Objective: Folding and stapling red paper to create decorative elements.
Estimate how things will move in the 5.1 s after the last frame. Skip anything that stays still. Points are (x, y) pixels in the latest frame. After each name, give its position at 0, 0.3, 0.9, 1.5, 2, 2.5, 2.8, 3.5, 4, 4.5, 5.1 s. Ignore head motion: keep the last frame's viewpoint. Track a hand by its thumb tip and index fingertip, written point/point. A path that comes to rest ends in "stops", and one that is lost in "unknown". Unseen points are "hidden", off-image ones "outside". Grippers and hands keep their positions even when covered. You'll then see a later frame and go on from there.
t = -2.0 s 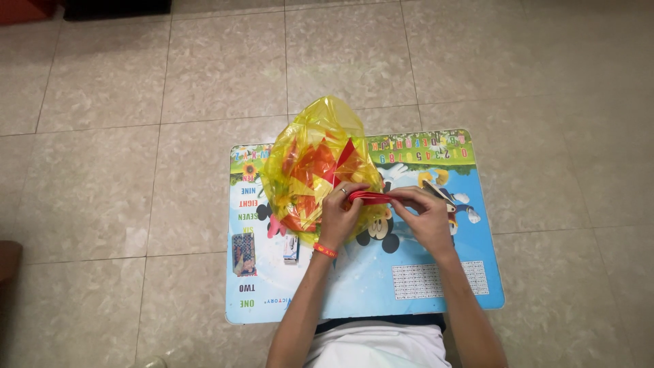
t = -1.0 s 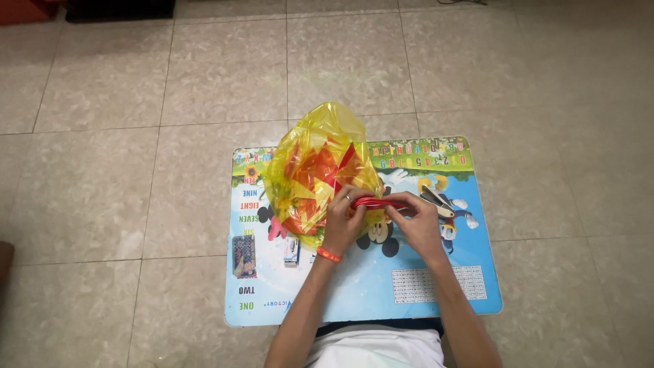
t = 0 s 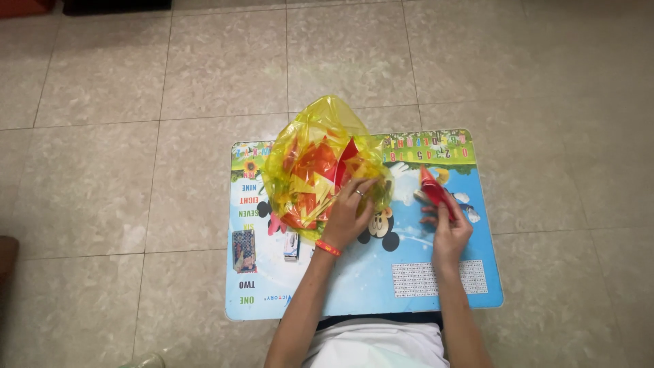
pleated red paper piece: (436, 195) (401, 207) (386, 234) stops
red paper triangle: (347, 155) (347, 157) (350, 168) (350, 161) (352, 165) (349, 165) (347, 161) (341, 164) (354, 163) (360, 159) (352, 163)
left hand: (371, 201)/(374, 178) (330, 183)/(335, 171) (350, 188)/(343, 177) (343, 182)/(338, 169) (343, 182)/(340, 176) (339, 180)/(337, 173) (337, 179)/(336, 172) (334, 181)/(333, 174) (348, 187)/(350, 182) (352, 191)/(354, 185) (352, 190)/(356, 188)
right hand: (437, 203)/(440, 188) (411, 216)/(412, 198) (377, 207)/(371, 198) (353, 191)/(349, 179) (354, 190)/(354, 175) (353, 190)/(355, 180) (350, 192)/(353, 164) (351, 188)/(352, 171) (359, 181)/(360, 182) (363, 178)/(363, 177) (359, 182)/(358, 177)

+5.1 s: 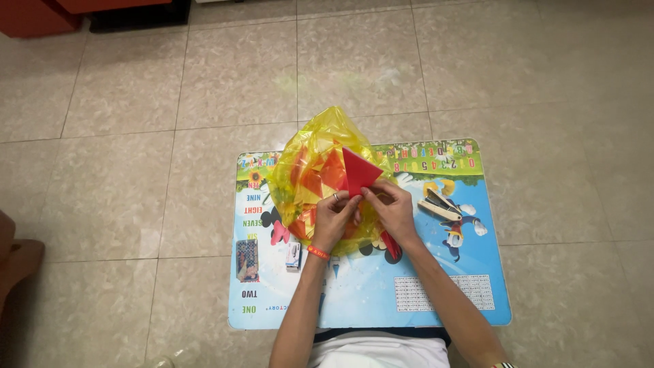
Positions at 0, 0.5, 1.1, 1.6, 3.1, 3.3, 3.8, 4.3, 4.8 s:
red paper triangle: (359, 173) (387, 160) (406, 172) (353, 191) (356, 194) (356, 194) (355, 195) (346, 196) (346, 206)
left hand: (358, 199)/(363, 198) (341, 189)/(361, 196) (345, 192)/(361, 197) (345, 194)/(351, 198) (351, 206)/(351, 192) (346, 201)/(345, 186) (357, 204)/(344, 180) (361, 213)/(347, 171) (332, 188)/(352, 192)
right hand: (365, 192)/(365, 187) (381, 180)/(378, 179) (417, 172)/(405, 170) (366, 197)/(368, 184) (371, 207)/(371, 194) (368, 209)/(370, 197) (362, 211)/(366, 199) (365, 212)/(361, 191) (359, 221)/(356, 200)

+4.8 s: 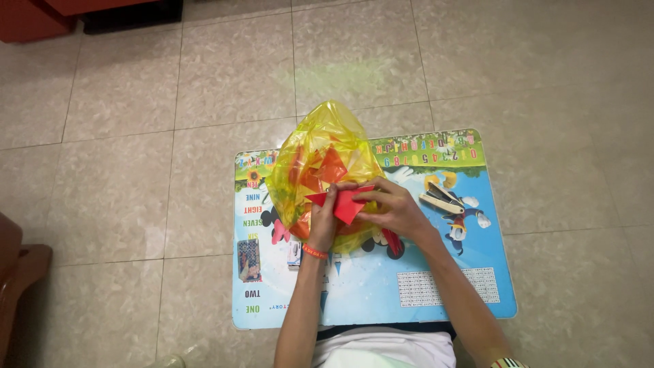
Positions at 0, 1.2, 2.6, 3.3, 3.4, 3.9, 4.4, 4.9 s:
red paper triangle: (345, 202) (370, 184) (371, 192) (373, 191) (374, 192) (372, 196) stops
left hand: (330, 184)/(352, 187) (353, 198)/(355, 191) (356, 198)/(355, 181) (353, 195)/(354, 184) (356, 196)/(357, 183) (349, 193)/(352, 186) stops
right hand: (360, 217)/(355, 196) (382, 197)/(380, 181) (387, 185)/(384, 176) (387, 186)/(383, 179) (388, 185)/(384, 181) (388, 188)/(383, 182) (380, 196)/(379, 182) (381, 193)/(378, 185)

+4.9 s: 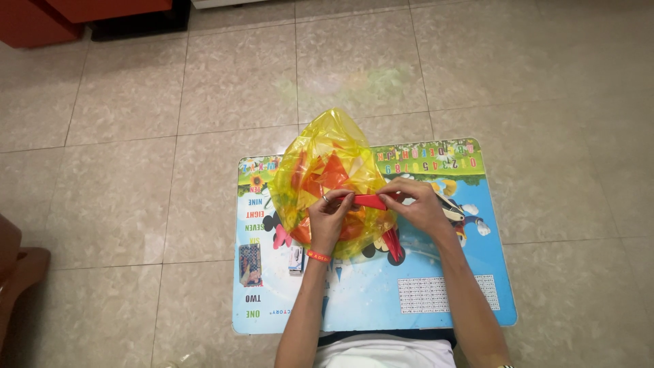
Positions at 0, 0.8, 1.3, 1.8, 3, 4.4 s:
left hand: (350, 198)/(352, 193) (346, 193)/(350, 191) (352, 199)/(355, 195) (359, 204)/(363, 198) (358, 200)/(360, 196) (371, 214)/(372, 199)

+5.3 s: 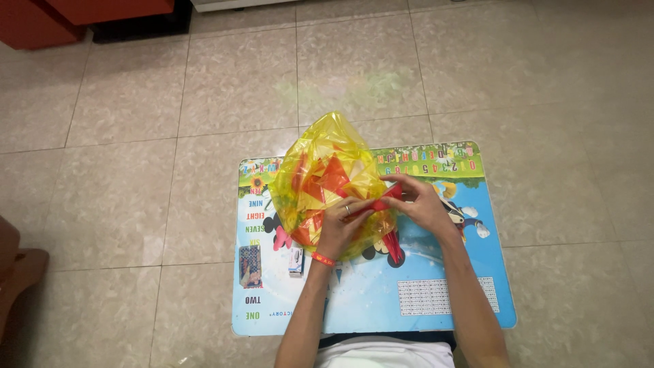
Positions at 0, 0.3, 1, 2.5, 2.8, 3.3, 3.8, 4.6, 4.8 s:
left hand: (369, 214)/(372, 198) (369, 211)/(373, 199) (371, 213)/(376, 209) (361, 204)/(371, 202) (357, 202)/(367, 198) (362, 202)/(369, 201) (356, 200)/(362, 197) (359, 201)/(365, 199) (362, 205)/(368, 199)

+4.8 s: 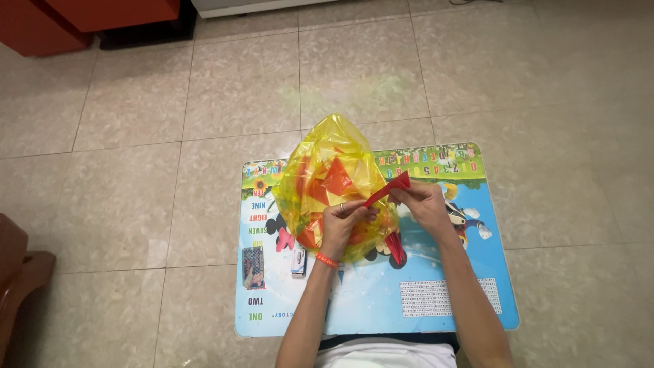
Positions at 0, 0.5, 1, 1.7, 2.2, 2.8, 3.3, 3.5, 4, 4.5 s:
red paper triangle: (388, 189) (388, 184) (392, 186) (382, 184) (376, 189) stops
left hand: (363, 207)/(369, 201) (363, 204)/(369, 202) (366, 205)/(372, 203) (369, 208)/(376, 209) stops
right hand: (394, 191)/(390, 186) (393, 194)/(387, 186) (383, 202)/(380, 198) (386, 198)/(383, 200) (386, 196)/(383, 193) (384, 199)/(381, 196) (388, 195)/(383, 194) stops

